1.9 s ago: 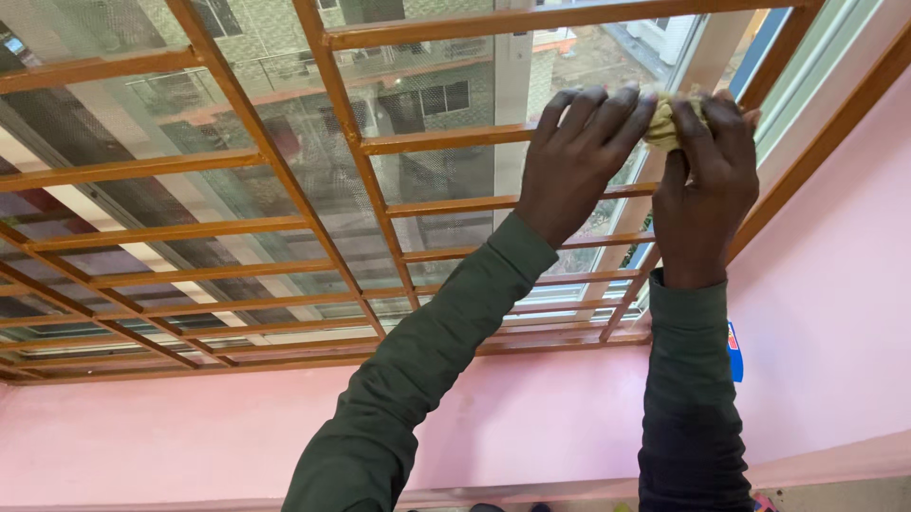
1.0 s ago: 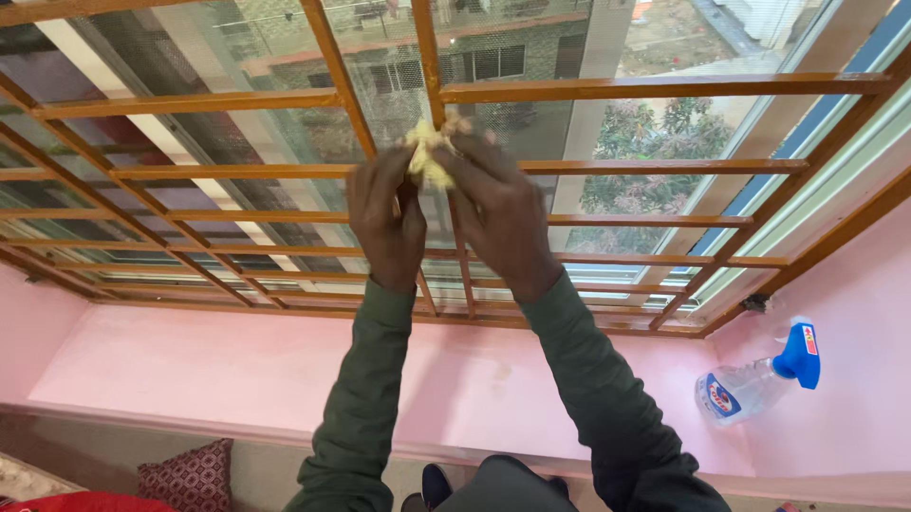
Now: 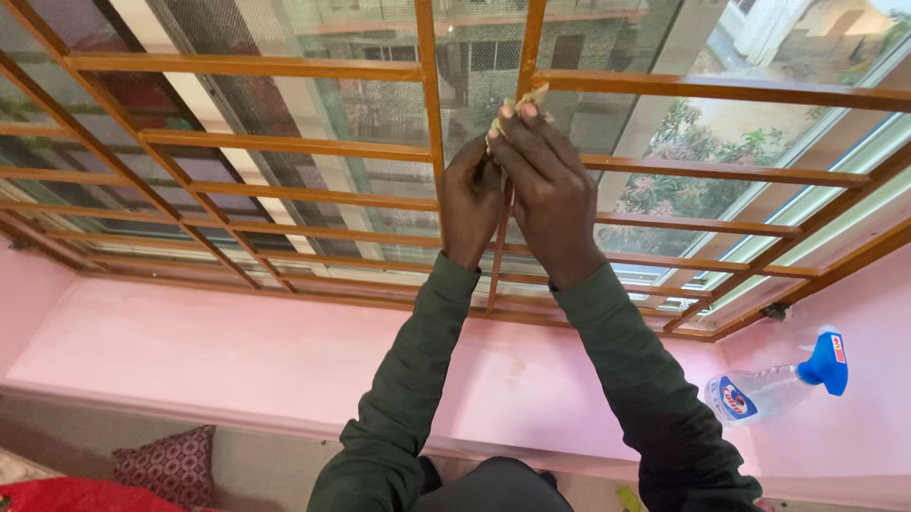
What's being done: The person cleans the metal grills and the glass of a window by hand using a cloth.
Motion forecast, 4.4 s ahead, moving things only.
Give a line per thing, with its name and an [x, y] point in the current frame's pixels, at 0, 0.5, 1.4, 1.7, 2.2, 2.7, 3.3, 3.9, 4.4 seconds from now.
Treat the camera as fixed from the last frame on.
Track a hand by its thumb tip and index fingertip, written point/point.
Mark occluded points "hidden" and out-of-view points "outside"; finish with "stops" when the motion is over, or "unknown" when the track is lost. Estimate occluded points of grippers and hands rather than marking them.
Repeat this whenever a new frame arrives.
pale yellow cloth: [515, 119] [498, 157] [474, 211] [461, 256] [453, 293] [463, 310] [603, 356] [892, 242] outside
left hand: [498, 158]/[501, 128] outside/[498, 18] [453, 223]/[457, 197] [444, 277]/[448, 254] [437, 302]/[441, 282] [457, 317]/[462, 305] [595, 352]/[598, 335] [810, 281]/[795, 200] outside
right hand: [508, 159]/[493, 131] outside [471, 244]/[459, 216] [465, 276]/[459, 264] [452, 308]/[449, 296] [463, 327]/[467, 312] [608, 371]/[623, 329] [879, 260]/outside outside

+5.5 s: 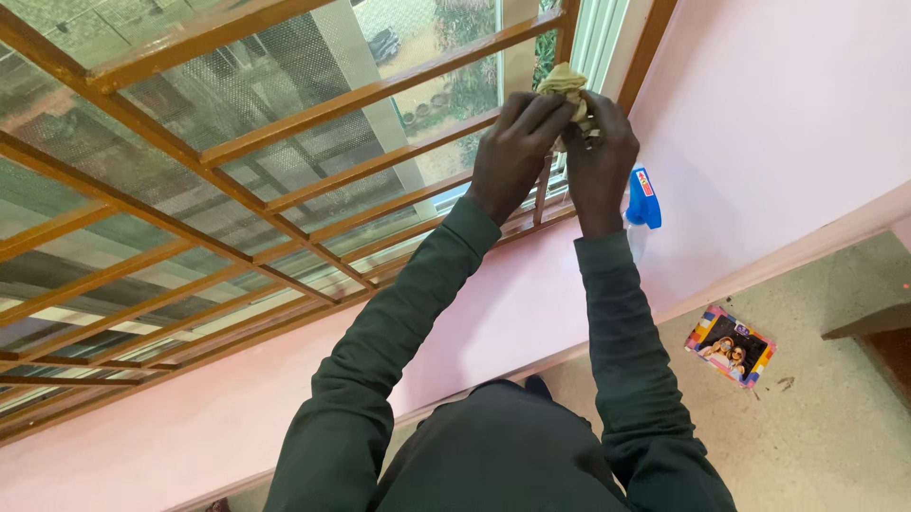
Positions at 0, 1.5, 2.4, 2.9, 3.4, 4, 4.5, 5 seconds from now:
pale yellow cloth: [567, 94] [439, 347] [277, 427] [287, 398] [340, 386] [285, 385] [83, 341] outside
left hand: [545, 137]/[567, 106] [431, 353]/[430, 346] [273, 431]/[288, 408] [295, 413]/[291, 393] [338, 391]/[324, 373] [254, 383]/[246, 366] [58, 352]/[29, 332] outside
right hand: [562, 123]/[574, 99] [446, 346]/[432, 328] [280, 428]/[254, 414] [289, 386]/[282, 378] [351, 383]/[342, 364] [331, 384]/[329, 354] [126, 351]/[125, 305] outside

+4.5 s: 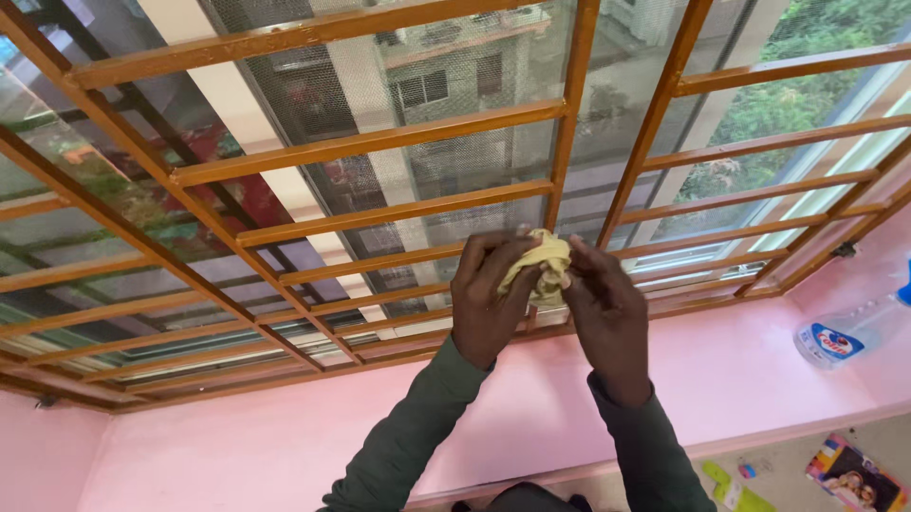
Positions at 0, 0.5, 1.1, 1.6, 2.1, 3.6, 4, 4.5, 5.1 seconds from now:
pale yellow cloth: [542, 265] [589, 64] [555, 160] [562, 231] [565, 168] [412, 188] [491, 115] [503, 111] [483, 112]
left hand: [537, 268]/[533, 241] [562, 30]/[569, 17] [560, 191]/[572, 157] [566, 263]/[578, 230] [532, 204]/[560, 154] [378, 213]/[382, 186] [450, 144]/[456, 124] [490, 137]/[486, 88] [457, 121]/[462, 80]
right hand: [560, 285]/[571, 240] [597, 49]/[611, 11] [573, 190]/[578, 154] [573, 262]/[577, 246] [574, 201]/[578, 167] [451, 190]/[425, 170] [526, 121]/[487, 111] [535, 110]/[495, 90] [518, 96]/[474, 81]

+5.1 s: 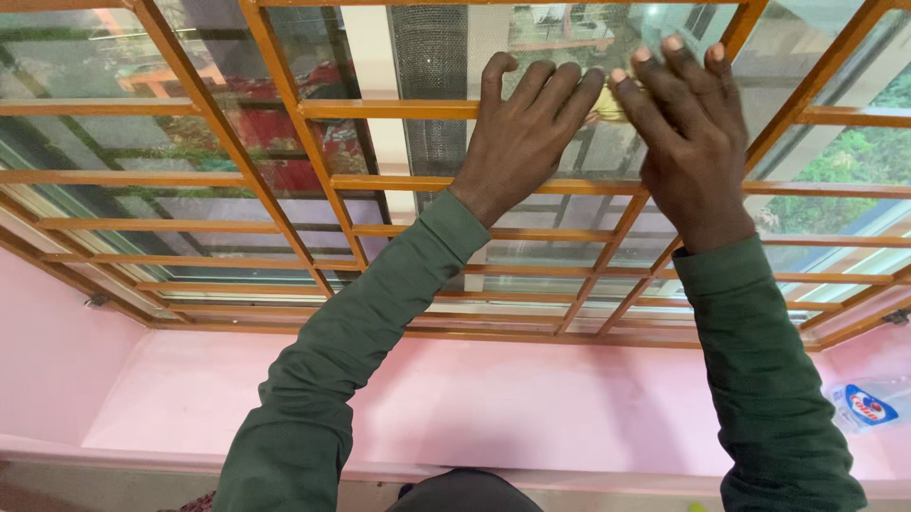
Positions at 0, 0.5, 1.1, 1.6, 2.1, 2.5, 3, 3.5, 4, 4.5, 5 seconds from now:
pale yellow cloth: [609, 104] [613, 113] [385, 107] [570, 170] [509, 175] [348, 156] [539, 238] [457, 227] [464, 240] [533, 262] [402, 259]
left hand: [577, 108]/[596, 69] [558, 119]/[590, 84] [341, 114]/[358, 89] [512, 188]/[542, 155] [455, 193]/[489, 158] [338, 183]/[343, 168] [517, 252]/[540, 227] [434, 246]/[449, 222] [442, 269]/[454, 255] [502, 276]/[523, 250] [397, 284]/[403, 265]
right hand: [650, 95]/[615, 71] [600, 144]/[615, 88] [386, 116]/[394, 102] [562, 186]/[554, 170] [498, 185]/[506, 157] [370, 183]/[353, 160] [553, 247]/[550, 228] [470, 235]/[461, 221] [479, 264]/[467, 255] [550, 273]/[539, 260] [437, 280]/[418, 264]

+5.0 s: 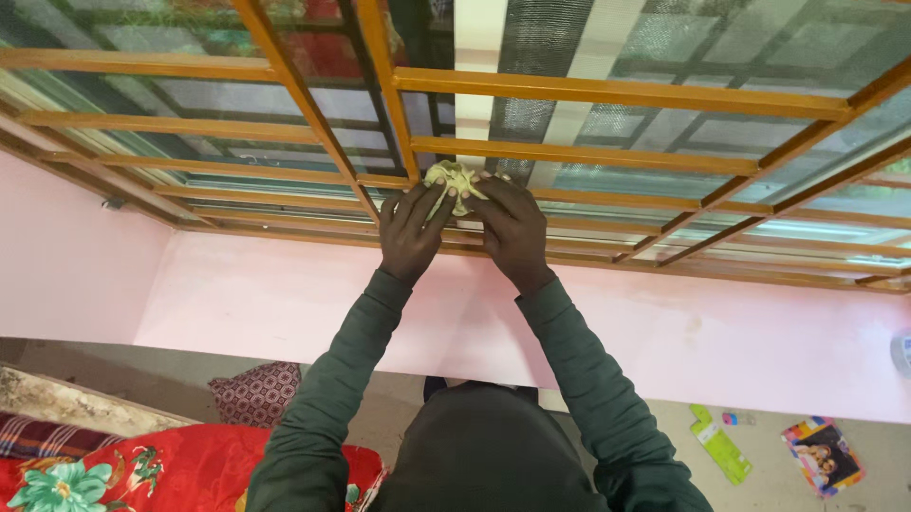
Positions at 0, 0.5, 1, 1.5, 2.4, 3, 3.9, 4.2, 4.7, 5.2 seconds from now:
pale yellow cloth: [454, 185] [604, 236] [484, 221] [534, 256] [562, 247] [526, 347] [400, 303] [325, 301] [361, 301] [300, 175]
left hand: [446, 213]/[455, 192] [572, 251]/[595, 236] [457, 233]/[467, 223] [515, 277]/[532, 259] [530, 258]/[549, 242] [520, 344]/[511, 329] [367, 302]/[393, 285] [316, 303]/[327, 291] [363, 318]/[365, 290] [310, 203]/[282, 160]
right hand: [493, 211]/[474, 193] [625, 251]/[620, 230] [503, 240]/[489, 214] [539, 285]/[547, 258] [587, 256]/[580, 240] [530, 327]/[519, 316] [411, 301]/[412, 286] [333, 307]/[320, 287] [369, 308]/[370, 284] [356, 202]/[341, 162]

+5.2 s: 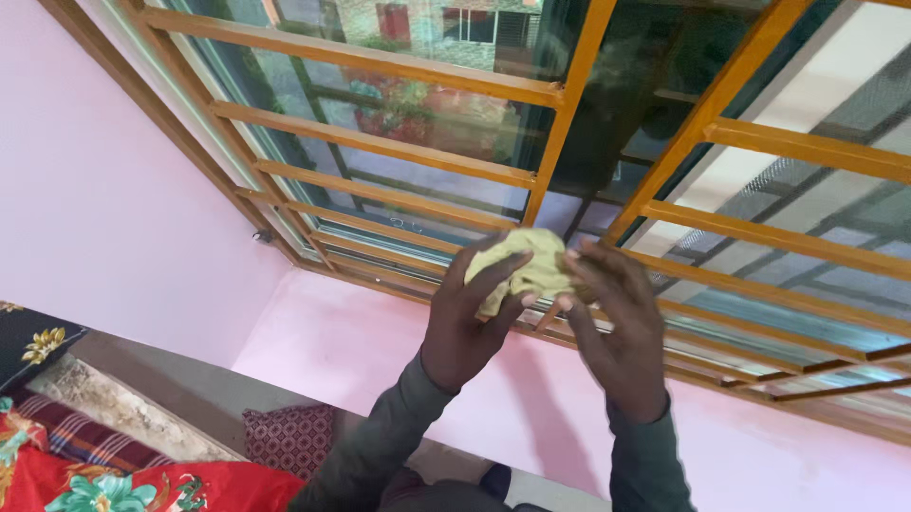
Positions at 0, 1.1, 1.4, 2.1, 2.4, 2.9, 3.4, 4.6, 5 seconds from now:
pale yellow cloth: [524, 270] [505, 270] [564, 225] [590, 274] [672, 207] [620, 257] [518, 310] [294, 224] [423, 303]
left hand: [528, 301]/[523, 255] [489, 305]/[513, 289] [546, 256]/[566, 234] [571, 287]/[579, 255] [611, 243]/[636, 200] [586, 287]/[619, 258] [491, 327]/[508, 298] [273, 250]/[289, 228] [405, 314]/[416, 286]
right hand: [568, 307]/[574, 267] [512, 304]/[514, 287] [589, 263]/[597, 234] [595, 296]/[587, 256] [685, 269]/[678, 221] [627, 297]/[629, 263] [523, 339]/[531, 314] [319, 263]/[300, 230] [438, 329]/[426, 299]

